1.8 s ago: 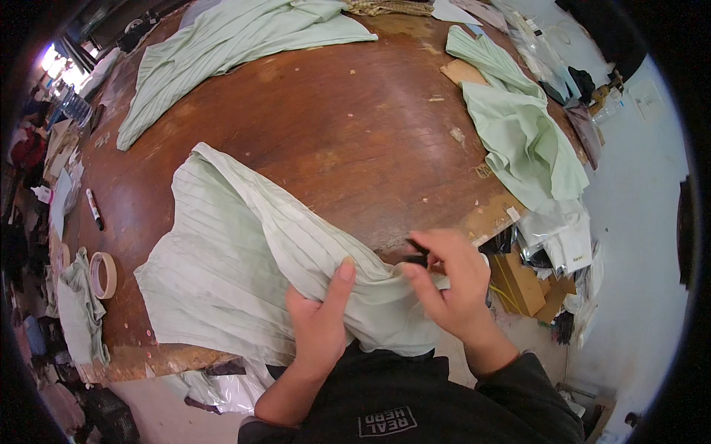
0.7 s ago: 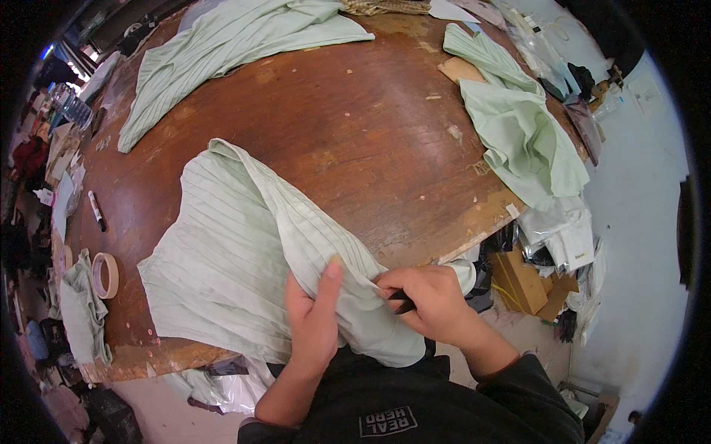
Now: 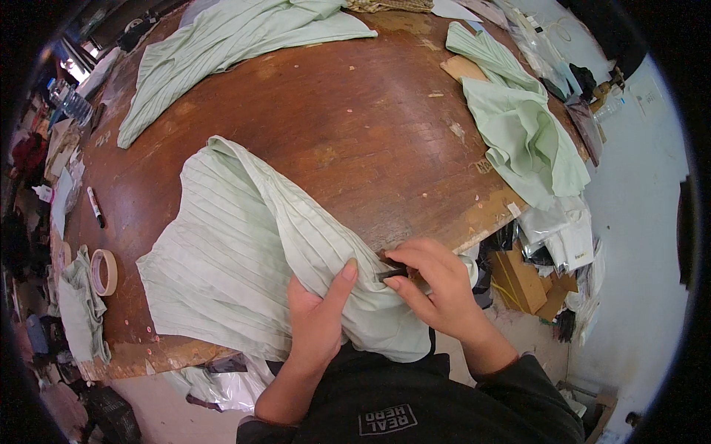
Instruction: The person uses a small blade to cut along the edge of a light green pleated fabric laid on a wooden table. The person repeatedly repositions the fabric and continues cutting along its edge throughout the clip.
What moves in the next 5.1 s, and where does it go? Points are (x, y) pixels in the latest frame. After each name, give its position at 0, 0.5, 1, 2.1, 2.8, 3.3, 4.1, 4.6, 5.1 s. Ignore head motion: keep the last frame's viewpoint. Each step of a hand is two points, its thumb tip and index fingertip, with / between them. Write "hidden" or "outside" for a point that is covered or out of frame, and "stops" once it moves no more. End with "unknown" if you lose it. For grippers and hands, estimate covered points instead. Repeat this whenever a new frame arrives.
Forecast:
light green pleated garment: (270, 266) (270, 266) (270, 265) (271, 266) (273, 267) (270, 265) (273, 266) (272, 265) (276, 252)
black thread snips: (394, 270) (385, 276) (385, 275) (388, 275) (404, 299) (409, 287) (416, 275) (409, 269) (402, 270)
right hand: (390, 284)/(395, 257) (385, 286)/(384, 264) (386, 284)/(386, 266) (394, 282)/(395, 267) (385, 307)/(385, 279) (391, 277)/(386, 269) (392, 278)/(394, 259) (403, 280)/(407, 258) (398, 282)/(402, 264)

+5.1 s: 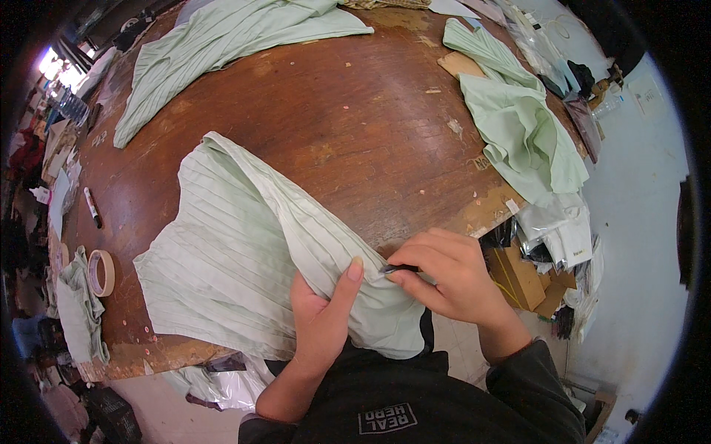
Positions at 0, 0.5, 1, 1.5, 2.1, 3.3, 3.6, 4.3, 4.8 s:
light green pleated garment: (274, 250) (279, 233) (265, 259) (266, 255) stops
black thread snips: (401, 268) (444, 265) (377, 313) (377, 321) (379, 326) (403, 287) (401, 283) (400, 289) (401, 300)
right hand: (397, 279)/(401, 262) (429, 257)/(428, 239) (379, 300)/(371, 287) (379, 307)/(371, 294) (380, 310)/(373, 300) (383, 281)/(384, 260) (385, 278)/(385, 260) (388, 286)/(385, 268) (381, 287)/(378, 267)

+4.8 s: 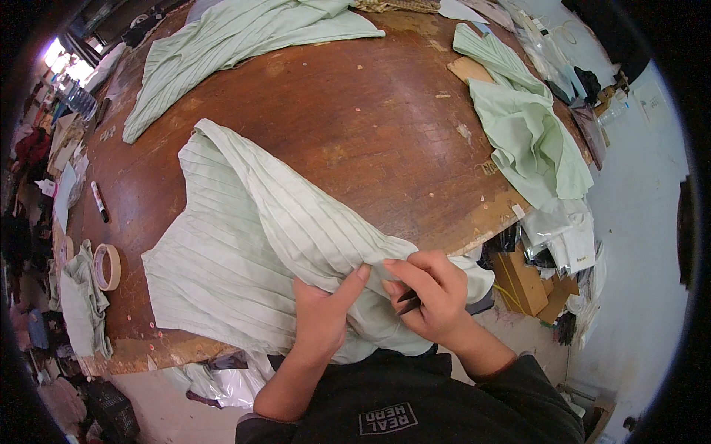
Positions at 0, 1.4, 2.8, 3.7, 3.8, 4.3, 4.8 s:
black thread snips: (409, 301) (402, 241) (382, 264) (428, 268) (428, 266) (400, 272) (418, 254)
left hand: (365, 267)/(349, 240) (371, 280)/(344, 240) (369, 278)/(355, 250) (378, 275)/(362, 253) (376, 275)/(363, 253) (379, 278)/(369, 256) (384, 278)/(364, 247)
right hand: (389, 288)/(387, 268) (389, 260)/(399, 228) (387, 272)/(386, 255) (404, 265)/(407, 245) (402, 263)/(405, 238) (388, 278)/(387, 256) (395, 252)/(396, 244)

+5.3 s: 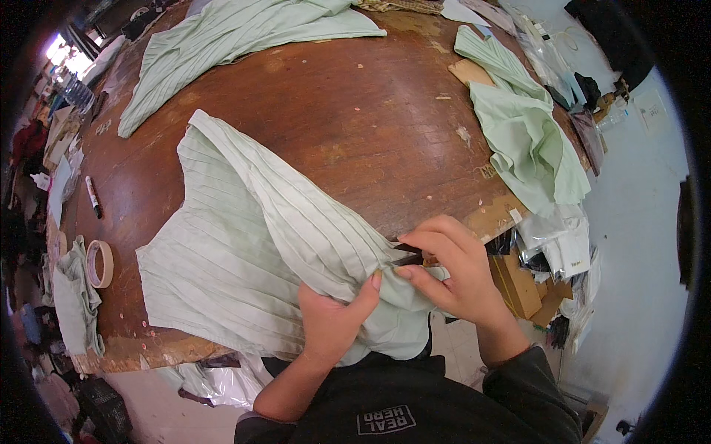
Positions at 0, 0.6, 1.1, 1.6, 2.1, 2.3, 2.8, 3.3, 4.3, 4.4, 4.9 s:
black thread snips: (410, 254) (420, 275) (415, 261) (415, 249) (401, 273) (404, 273) (410, 272) (392, 243) (423, 245) (422, 254) (404, 307)
left hand: (378, 279)/(359, 247) (377, 283)/(356, 246) (382, 267)/(368, 249) (381, 269)/(362, 240) (343, 271)/(274, 248) (348, 274)/(342, 253) (358, 256)/(355, 253) (358, 249)/(351, 246) (347, 252)/(338, 252) (346, 252)/(337, 255) (360, 250)/(357, 275)
right hand: (404, 270)/(409, 237) (397, 265)/(398, 255) (389, 260)/(393, 251) (409, 265)/(411, 237) (382, 279)/(390, 260) (383, 274)/(392, 261) (385, 280)/(394, 262) (391, 258)/(396, 235) (402, 265)/(410, 234) (403, 269)/(410, 241) (395, 301)/(393, 289)

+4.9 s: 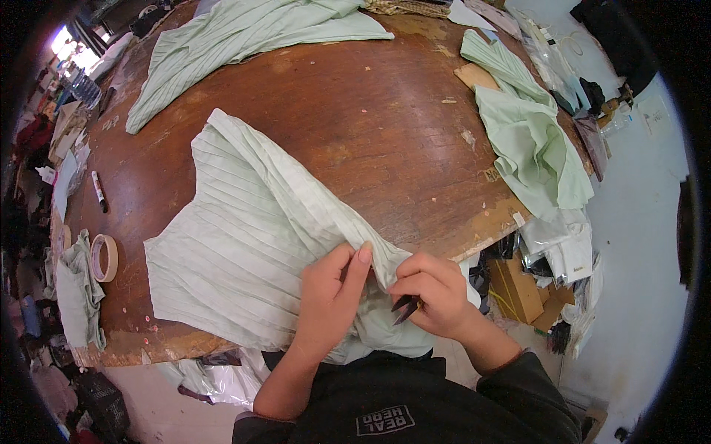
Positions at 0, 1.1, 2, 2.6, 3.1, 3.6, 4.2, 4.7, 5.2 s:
light green pleated garment: (279, 246) (264, 254) (259, 253) (264, 253) stops
black thread snips: (407, 306) (387, 280) (406, 263) (375, 296) (399, 292) (395, 296) (389, 299) (400, 286) (406, 278)
left hand: (365, 250)/(361, 274) (335, 247)/(333, 254) (341, 257)/(334, 260) (343, 255)/(337, 257) (343, 254)/(338, 253) stops
right hand: (398, 300)/(396, 288) (368, 284)/(367, 255) (378, 259)/(374, 250) (382, 275)/(373, 259) (383, 271)/(372, 256) (377, 283)/(376, 270) (380, 278)/(375, 268) (374, 269)/(381, 261) (371, 272)/(374, 251)

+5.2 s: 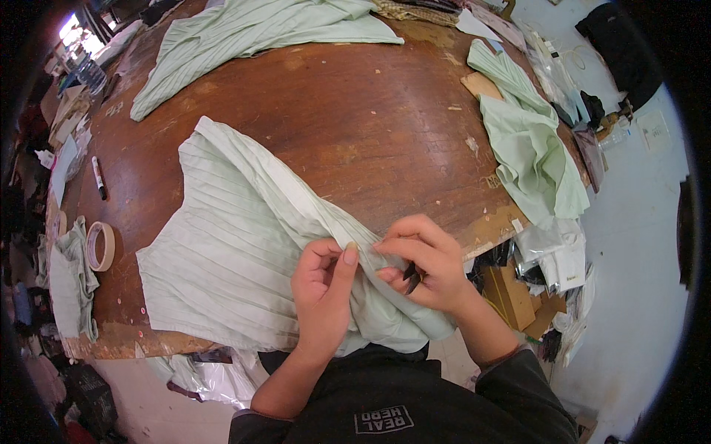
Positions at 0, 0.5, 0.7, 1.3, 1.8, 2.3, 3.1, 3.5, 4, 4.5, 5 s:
black thread snips: (412, 276) (413, 272) (405, 237) (388, 253) (388, 255) (381, 261) (390, 259) (383, 263) (428, 292) (403, 287) (414, 282)
right hand: (378, 270)/(383, 249) (385, 261)/(385, 240) (391, 260)/(396, 229) (390, 267)/(389, 240) (392, 267)/(390, 243) (389, 270)/(385, 249) (393, 270)/(392, 246) (392, 271)/(389, 252) (387, 287)/(392, 260) (396, 269)/(392, 256) (394, 274)/(398, 255)

